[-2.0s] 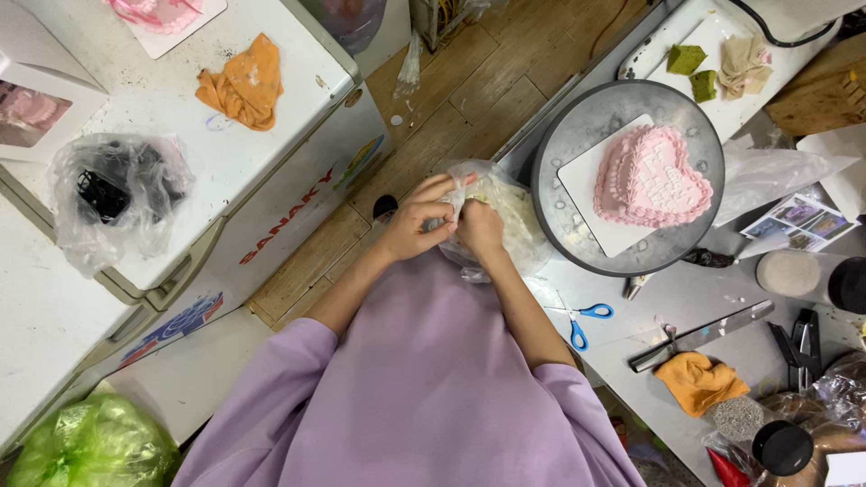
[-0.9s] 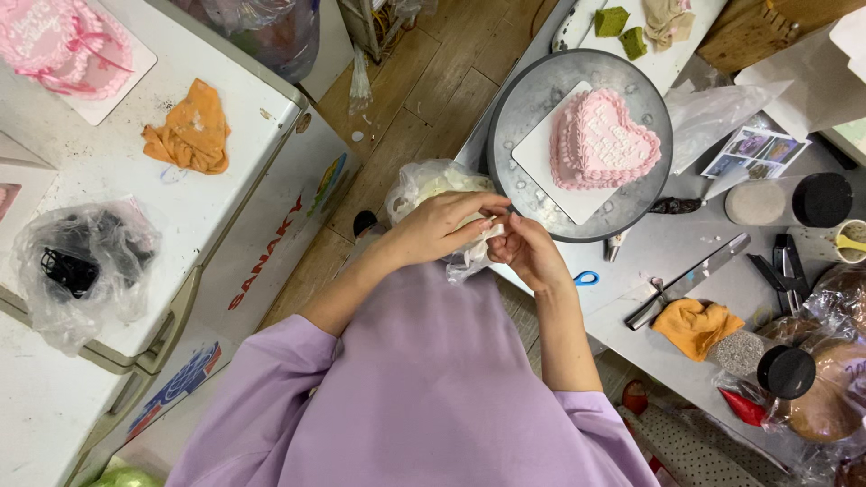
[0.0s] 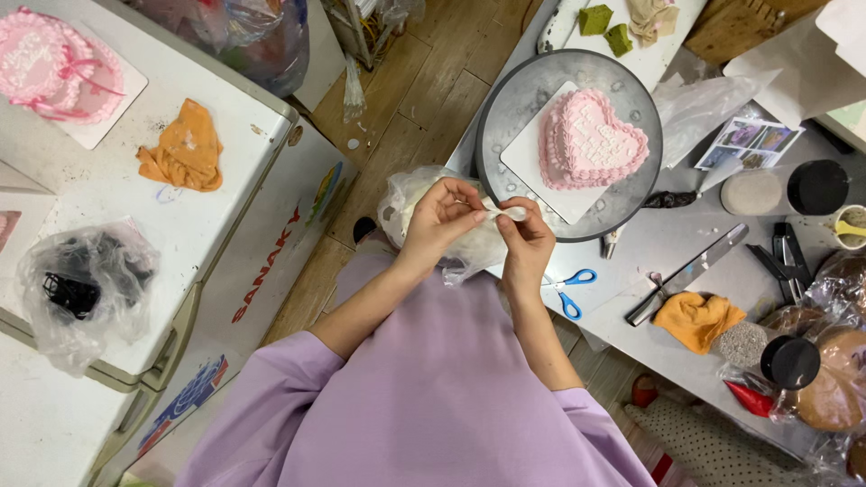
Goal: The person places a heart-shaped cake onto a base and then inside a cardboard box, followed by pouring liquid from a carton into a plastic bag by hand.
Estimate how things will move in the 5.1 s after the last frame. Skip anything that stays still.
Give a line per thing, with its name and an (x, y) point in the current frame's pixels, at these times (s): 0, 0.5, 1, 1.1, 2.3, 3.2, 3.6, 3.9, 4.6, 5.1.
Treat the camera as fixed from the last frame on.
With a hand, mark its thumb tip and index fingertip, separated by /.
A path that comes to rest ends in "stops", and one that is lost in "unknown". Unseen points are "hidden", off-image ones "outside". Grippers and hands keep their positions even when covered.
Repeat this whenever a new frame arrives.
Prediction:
white ribbon bow: (498, 212) (504, 218) (504, 215) (503, 217) (502, 215) (598, 191) stops
left hand: (480, 215)/(473, 195) (487, 223)/(485, 193) (485, 220)/(484, 193) (483, 220)/(477, 192) (492, 221)/(487, 197) (493, 227)/(499, 207) (491, 224)/(497, 206) (492, 223)/(499, 206) (416, 226)/(418, 218) (381, 228)/(379, 217)
right hand: (497, 218)/(499, 216) (519, 228)/(523, 201) (515, 209)/(509, 200) (515, 208)/(506, 197) (510, 220)/(500, 212) (605, 194)/(602, 197) (600, 189)/(602, 200) (603, 188)/(607, 200) (587, 201)/(595, 198) (436, 242)/(435, 236)

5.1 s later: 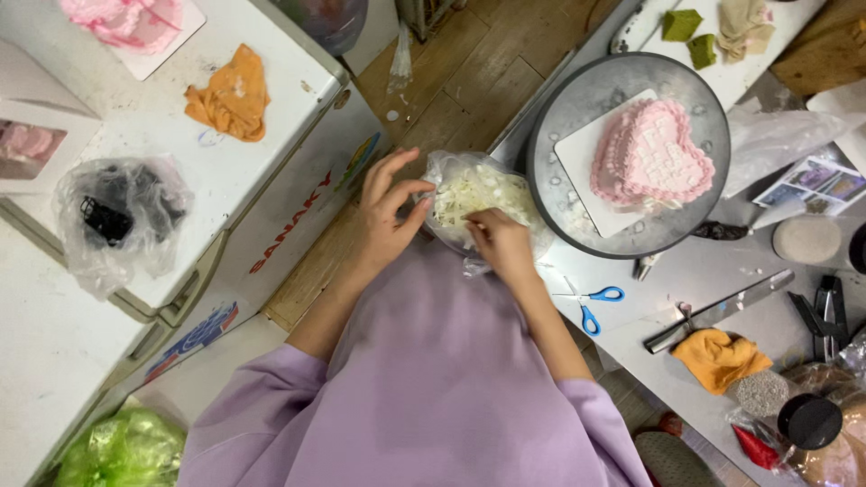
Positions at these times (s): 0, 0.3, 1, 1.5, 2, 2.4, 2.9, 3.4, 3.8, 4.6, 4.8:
round gray cake turntable: (629, 156) (629, 156) (629, 156) (629, 156) (629, 156) (618, 149) stops
pink heart-shaped cake on white board: (654, 154) (654, 154) (654, 154) (654, 154) (654, 154) (638, 152) (635, 139) (643, 138) stops
white ribbon bow: hidden (454, 193) (531, 248) (533, 232) (561, 228) (588, 225) (604, 178) (609, 174) stops
left hand: (430, 201)/(430, 189) (424, 209)/(425, 195) (517, 242)/(529, 197) (519, 232)/(528, 190) (530, 203)/(548, 174) (520, 222)/(550, 195) (527, 246)/(556, 225) (524, 240)/(551, 224) stops
right hand: (474, 225)/(475, 219) (450, 195)/(459, 186) (541, 240)/(541, 231) (535, 234)/(536, 232) (551, 230)/(555, 228) (577, 229)/(580, 229) (611, 190)/(609, 196) (617, 178)/(620, 189) (620, 176)/(625, 193) (619, 192)/(630, 198) (621, 191)/(633, 197)

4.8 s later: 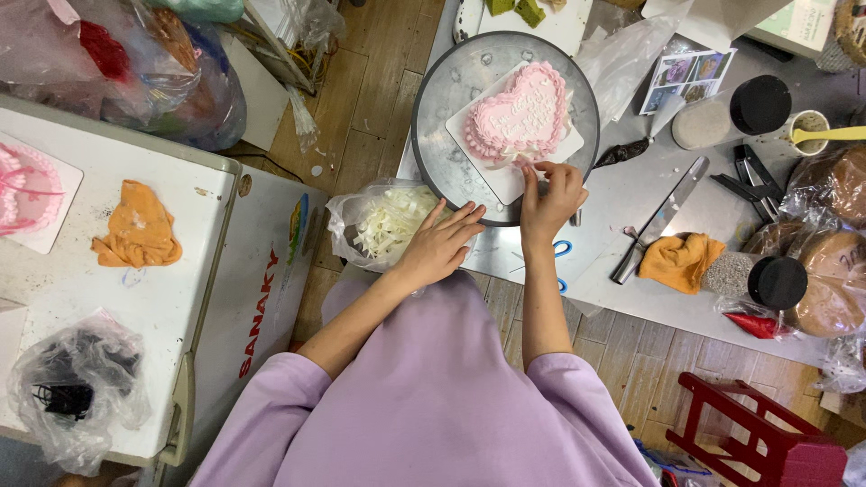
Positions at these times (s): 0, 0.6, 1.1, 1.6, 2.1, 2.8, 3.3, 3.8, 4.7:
right hand: (525, 168)/(537, 168) (517, 172)/(535, 170) (522, 173)/(534, 174) (520, 166)/(534, 173) (514, 168)/(517, 171) (522, 168)/(529, 174) (528, 162)/(538, 169) stops

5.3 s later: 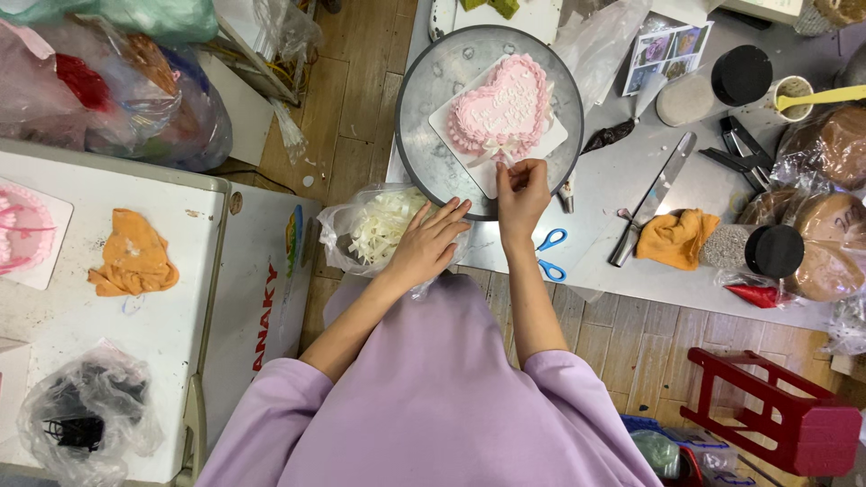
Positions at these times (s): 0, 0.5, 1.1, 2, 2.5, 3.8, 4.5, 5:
clear plastic bag of ribbon bows: (376, 230) (376, 230) (376, 230) (376, 230) (376, 230) (404, 227) (376, 231) (376, 231)
white ribbon bow: (494, 153) (491, 151) (489, 146) (489, 153) (487, 151) (477, 134) stops
white ribbon bow: hidden hidden hidden hidden hidden (359, 249) (447, 230) (453, 242)
left hand: (453, 245)/(465, 228) (449, 245)/(463, 227) (451, 245)/(463, 227) (449, 248)/(462, 231) (450, 248)/(462, 233) (341, 258)/(332, 244) (431, 240)/(418, 206) (454, 247)/(438, 213)
right hand: (500, 164)/(517, 171) (508, 161)/(519, 166) (509, 162)/(516, 166) (503, 163)/(510, 167) (498, 155)/(520, 169) (366, 251)/(367, 241) (486, 210)/(475, 209) (461, 242)/(452, 238)

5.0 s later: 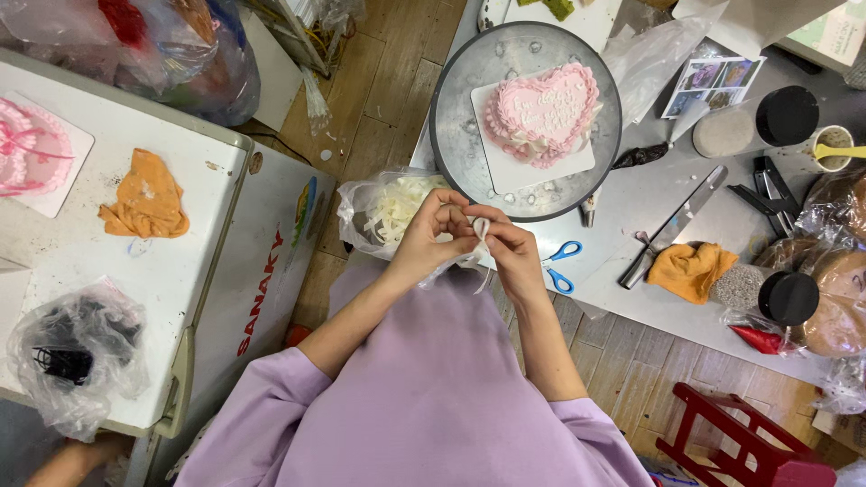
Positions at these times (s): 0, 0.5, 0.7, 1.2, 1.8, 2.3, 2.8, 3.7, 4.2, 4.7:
clear plastic bag of ribbon bows: (392, 216) (392, 216) (392, 216) (392, 216) (392, 216) (392, 216) (392, 216) (425, 211) (419, 211) (403, 214)
white ribbon bow: (480, 237) (506, 227) (530, 225) (620, 208) (556, 170) (548, 169) (547, 169) (536, 169) stops
white ribbon bow: hidden hidden hidden hidden hidden hidden hidden hidden (388, 214) (405, 235)
left hand: (476, 243)/(465, 206) (493, 245)/(478, 198) (501, 230)/(495, 208) (485, 197)/(457, 145) (479, 232)/(460, 207) (476, 227)/(461, 207) (477, 226)/(462, 206) (371, 219)/(344, 183) (372, 213)/(351, 184) (391, 251)/(380, 222)
right hand: (484, 239)/(475, 234) (506, 232)/(506, 229) (537, 232)/(540, 233) (609, 212)/(610, 210) (547, 178)/(550, 177) (538, 166)/(543, 171) (548, 166)/(555, 174) (383, 218)/(386, 213) (391, 227)/(391, 222) (416, 234)/(417, 227)

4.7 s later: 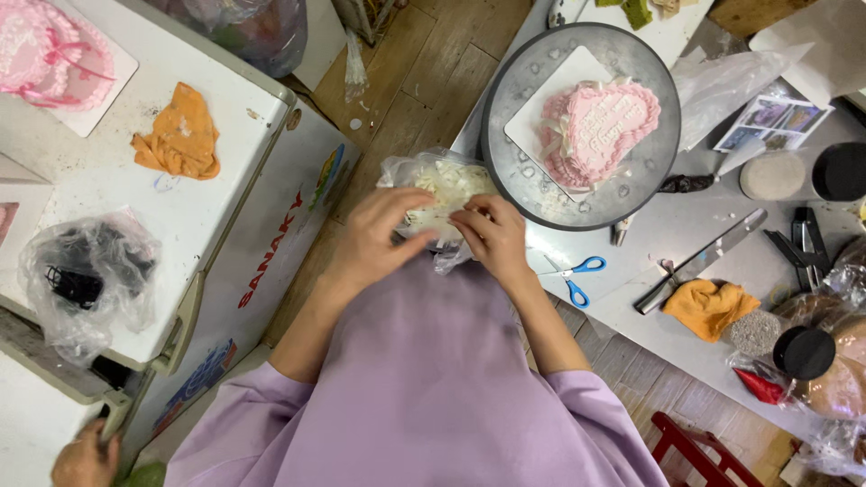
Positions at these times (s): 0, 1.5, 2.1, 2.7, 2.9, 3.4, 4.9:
white ribbon bow: (444, 221) (631, 234) (591, 186) (586, 183) (585, 184) (588, 176) (597, 177)
left hand: (434, 234)/(430, 202) (510, 181)/(518, 154) (505, 208)/(510, 191) (506, 202)/(508, 192) (506, 203)/(506, 193) (505, 203)/(505, 195) (505, 184)/(508, 177)
right hand: (454, 221)/(458, 215) (627, 241)/(632, 234) (586, 193)/(591, 194) (592, 186)/(595, 198) (591, 190)/(592, 203) (596, 179)/(600, 192) (594, 193)/(603, 198)

